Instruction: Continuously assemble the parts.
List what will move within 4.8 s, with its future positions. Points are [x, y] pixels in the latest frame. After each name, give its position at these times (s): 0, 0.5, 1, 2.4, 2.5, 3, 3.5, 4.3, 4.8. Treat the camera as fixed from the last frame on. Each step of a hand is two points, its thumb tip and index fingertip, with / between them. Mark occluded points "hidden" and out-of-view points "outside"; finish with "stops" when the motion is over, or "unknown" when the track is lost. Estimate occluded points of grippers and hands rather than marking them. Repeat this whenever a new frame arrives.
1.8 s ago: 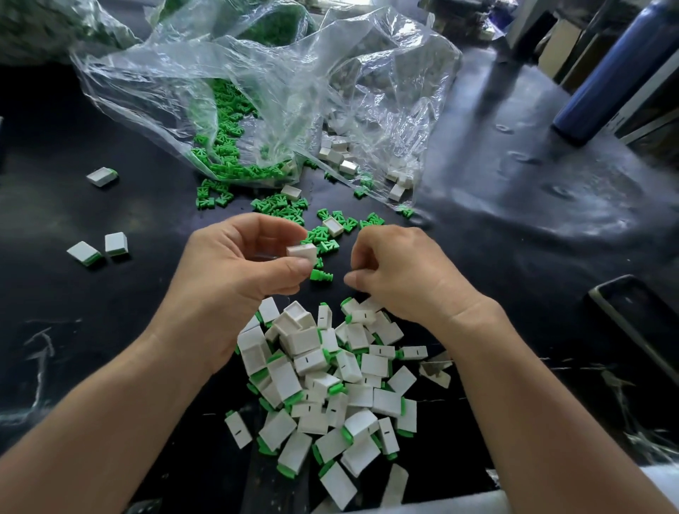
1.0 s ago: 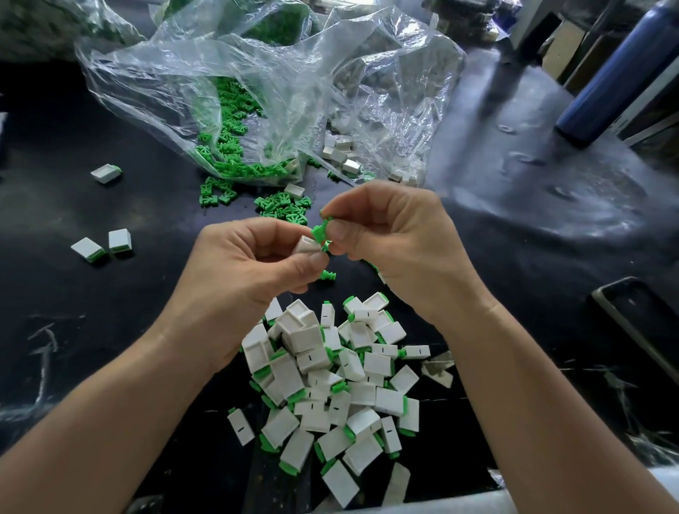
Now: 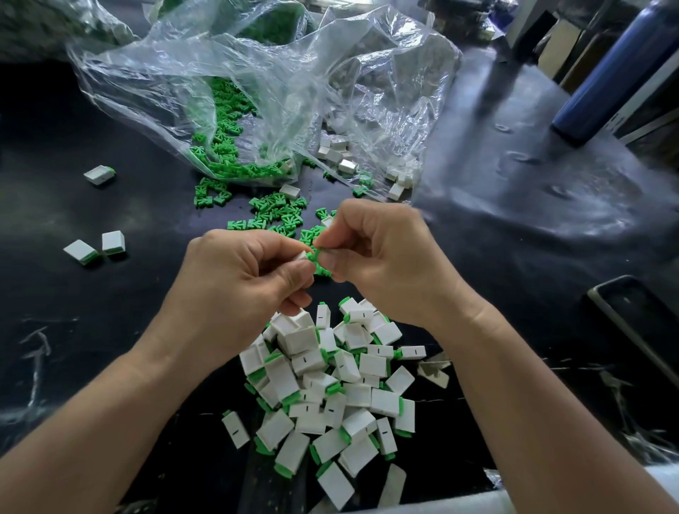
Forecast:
white plastic housing: [301, 256] [296, 253] [297, 255] [290, 230] [291, 230] [296, 234] [300, 235] [297, 262] [299, 254]
green plastic insert: [314, 255] [308, 252] [306, 256] [302, 227] [305, 228] [311, 234] [311, 236] [303, 253] [304, 247]
left hand: [312, 264]/[325, 264] [308, 264]/[322, 264] [310, 264]/[322, 266] [306, 242]/[317, 229] [306, 241]/[317, 231] [310, 244]/[321, 242] [313, 247]/[324, 245] [321, 273]/[320, 291] [327, 284]/[320, 305]
right hand: [313, 254]/[321, 251] [308, 254]/[310, 252] [305, 244]/[306, 252] [304, 231]/[306, 228] [305, 232]/[298, 226] [306, 237]/[313, 234] [309, 220]/[326, 253] [308, 250]/[319, 268] [301, 260]/[325, 272]

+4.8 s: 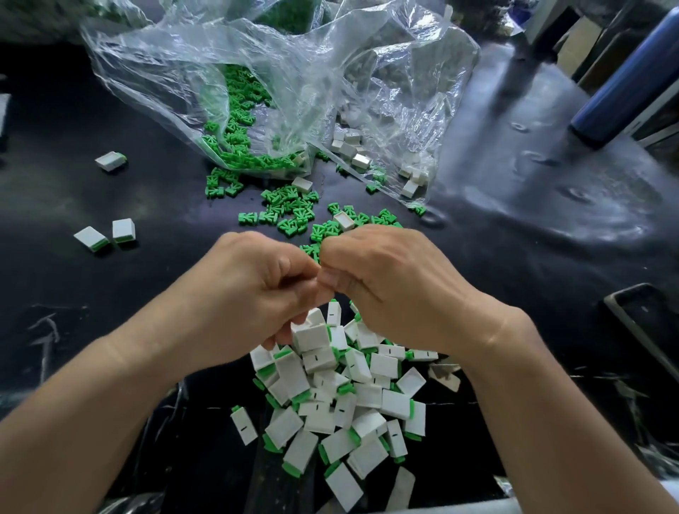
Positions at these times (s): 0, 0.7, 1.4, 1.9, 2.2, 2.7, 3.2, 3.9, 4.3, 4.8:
white plastic housing: [315, 249] [317, 238] [320, 240] [327, 238] [327, 229] hidden hidden hidden hidden [325, 259]
green plastic insert: [319, 243] [321, 234] [323, 232] [330, 223] [345, 224] [327, 234] [323, 238] [323, 239] [323, 239] [327, 243]
left hand: [343, 281]/[333, 302] [333, 253]/[344, 255] [322, 238]/[336, 236] [329, 242]/[349, 239] [345, 243]/[344, 220] [354, 264]/[354, 236] [355, 271]/[352, 241] [347, 262]/[351, 251] [355, 282]/[351, 251] [317, 250]/[350, 244]
right hand: [315, 256]/[340, 269] [316, 219]/[351, 251] [323, 219]/[351, 251] [323, 223]/[343, 255] [368, 186]/[327, 258] [330, 206]/[289, 282] [327, 209]/[287, 288] [318, 215]/[289, 307] [314, 197]/[295, 280] [322, 212]/[287, 286]

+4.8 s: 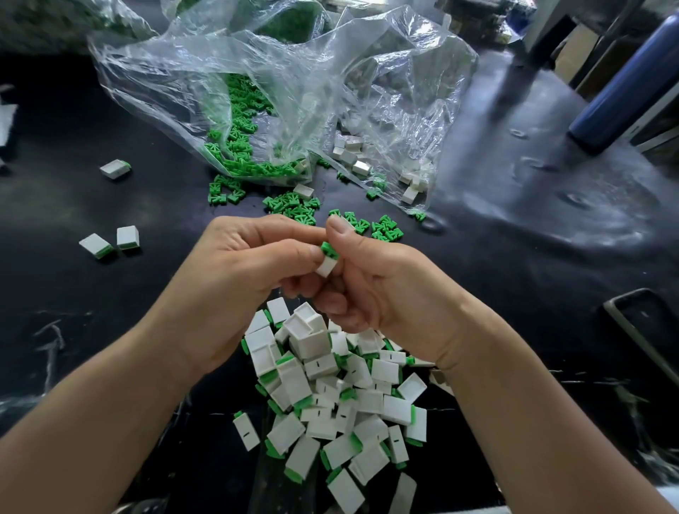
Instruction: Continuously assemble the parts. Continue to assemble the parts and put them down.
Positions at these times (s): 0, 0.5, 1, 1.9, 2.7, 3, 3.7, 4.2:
white plastic housing: [347, 226] [347, 226] [347, 226] hidden [356, 240] [360, 237] [302, 236] [311, 248]
left hand: [319, 258]/[351, 251] [318, 264]/[341, 266] [311, 271]/[338, 275] [312, 259]/[346, 258] [331, 254]/[344, 265] [330, 252]/[334, 256] [313, 229]/[308, 223] [332, 258]/[334, 241]
right hand: [323, 221]/[289, 292] [304, 228]/[293, 294] [300, 231]/[271, 266] [336, 206]/[326, 301] [363, 238]/[347, 225] [355, 234]/[353, 223] [346, 236]/[338, 229] [348, 238]/[335, 225]

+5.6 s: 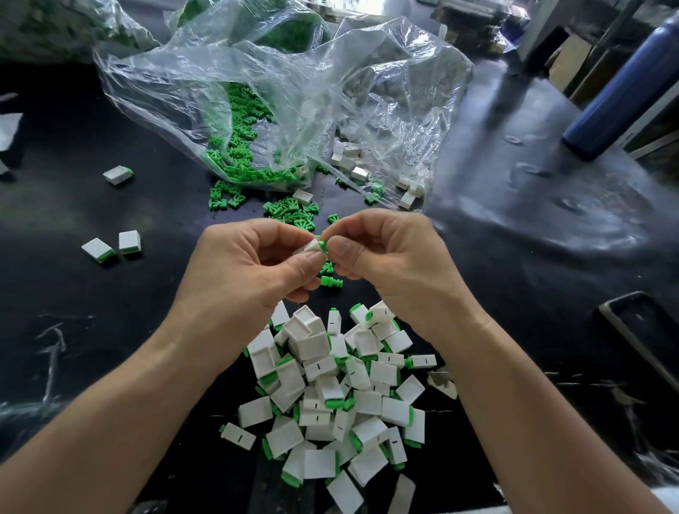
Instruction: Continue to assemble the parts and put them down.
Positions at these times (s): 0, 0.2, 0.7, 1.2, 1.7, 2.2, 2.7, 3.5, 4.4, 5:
white plastic housing: [311, 248] [316, 254] [315, 245] [320, 270] [323, 249] hidden hidden [320, 272] [312, 279] [317, 272]
green plastic insert: [323, 245] [327, 253] [324, 242] [330, 268] [341, 249] [318, 250] hidden hidden hidden hidden
left hand: [329, 256]/[327, 246] [334, 263]/[335, 250] [330, 253]/[330, 252] [337, 280]/[333, 283] [341, 265]/[348, 248] [352, 278]/[349, 241] [340, 266]/[346, 263] [320, 267]/[339, 265] [310, 281]/[323, 286] [304, 287]/[309, 287]
right hand: [318, 244]/[315, 243] [323, 250]/[320, 247] [321, 242]/[327, 264] [329, 264]/[349, 285] [363, 205]/[335, 269] [325, 230]/[293, 296] [321, 241]/[283, 294] [310, 232]/[299, 298] [301, 244]/[284, 296] [296, 250]/[284, 295]

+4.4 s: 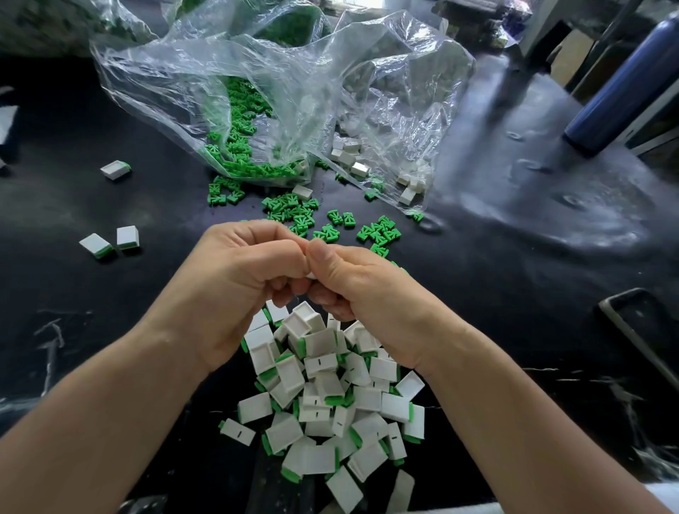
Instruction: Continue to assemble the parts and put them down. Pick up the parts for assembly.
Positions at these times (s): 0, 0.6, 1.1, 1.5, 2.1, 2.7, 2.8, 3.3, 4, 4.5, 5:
white plastic housing: [311, 274] [316, 267] [321, 260] [326, 298] hidden hidden hidden hidden hidden hidden hidden
green plastic insert: hidden hidden [326, 243] [342, 286] hidden hidden hidden hidden hidden hidden hidden
white plastic housing: hidden hidden hidden hidden hidden hidden hidden hidden hidden [376, 236] [329, 257]
handful of white housings: hidden hidden hidden hidden hidden hidden hidden [398, 178] [359, 229] [348, 223] [348, 223]
left hand: [309, 277]/[322, 282] [303, 282]/[308, 283] [319, 260]/[341, 250] [339, 306]/[346, 289] [350, 264]/[354, 288] [344, 256]/[352, 284] [344, 254]/[353, 285] [344, 259]/[352, 286] [346, 262]/[349, 290] [346, 262]/[348, 286] [342, 270]/[343, 250]
right hand: [300, 240]/[283, 291] [295, 246]/[283, 291] [327, 208]/[289, 286] [328, 212]/[318, 275] [382, 202]/[372, 199] [402, 185]/[394, 168] [404, 189]/[397, 158] [406, 187]/[394, 166] [377, 237]/[353, 208] [379, 237]/[365, 222] [324, 257]/[324, 242]

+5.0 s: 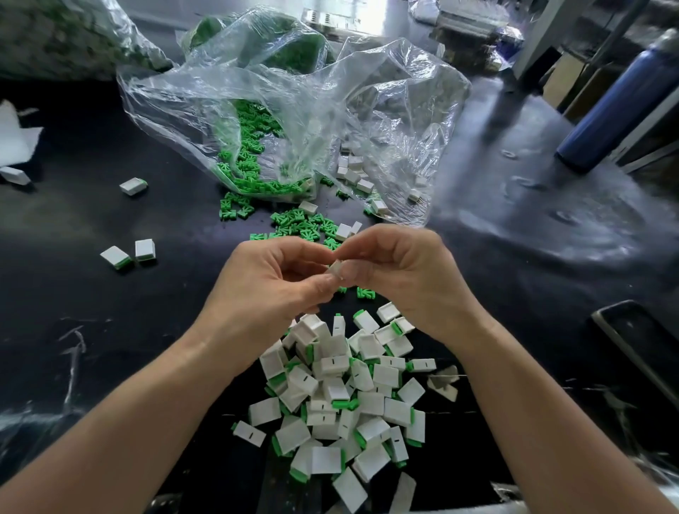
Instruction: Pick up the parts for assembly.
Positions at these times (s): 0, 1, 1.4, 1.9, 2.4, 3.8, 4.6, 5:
white plastic housing: [335, 269] [330, 265] [331, 268] [336, 275] [338, 286] [335, 289] [331, 275] [329, 273]
green plastic insert: hidden [362, 288] [365, 286] [361, 253] [351, 278] [347, 284] [343, 275] [339, 273]
left hand: [347, 281]/[348, 262] [337, 271]/[342, 260] [336, 273]/[341, 261] [344, 284]/[349, 271] [344, 296]/[353, 283] [341, 289]/[354, 279] [341, 283]/[347, 274] [344, 281]/[348, 274]
right hand: [330, 269]/[331, 256] [353, 286]/[354, 278] [357, 284]/[355, 277] [353, 257]/[357, 255] [347, 286]/[346, 271] [347, 284]/[340, 281] [341, 289]/[341, 273] [333, 282]/[331, 271]

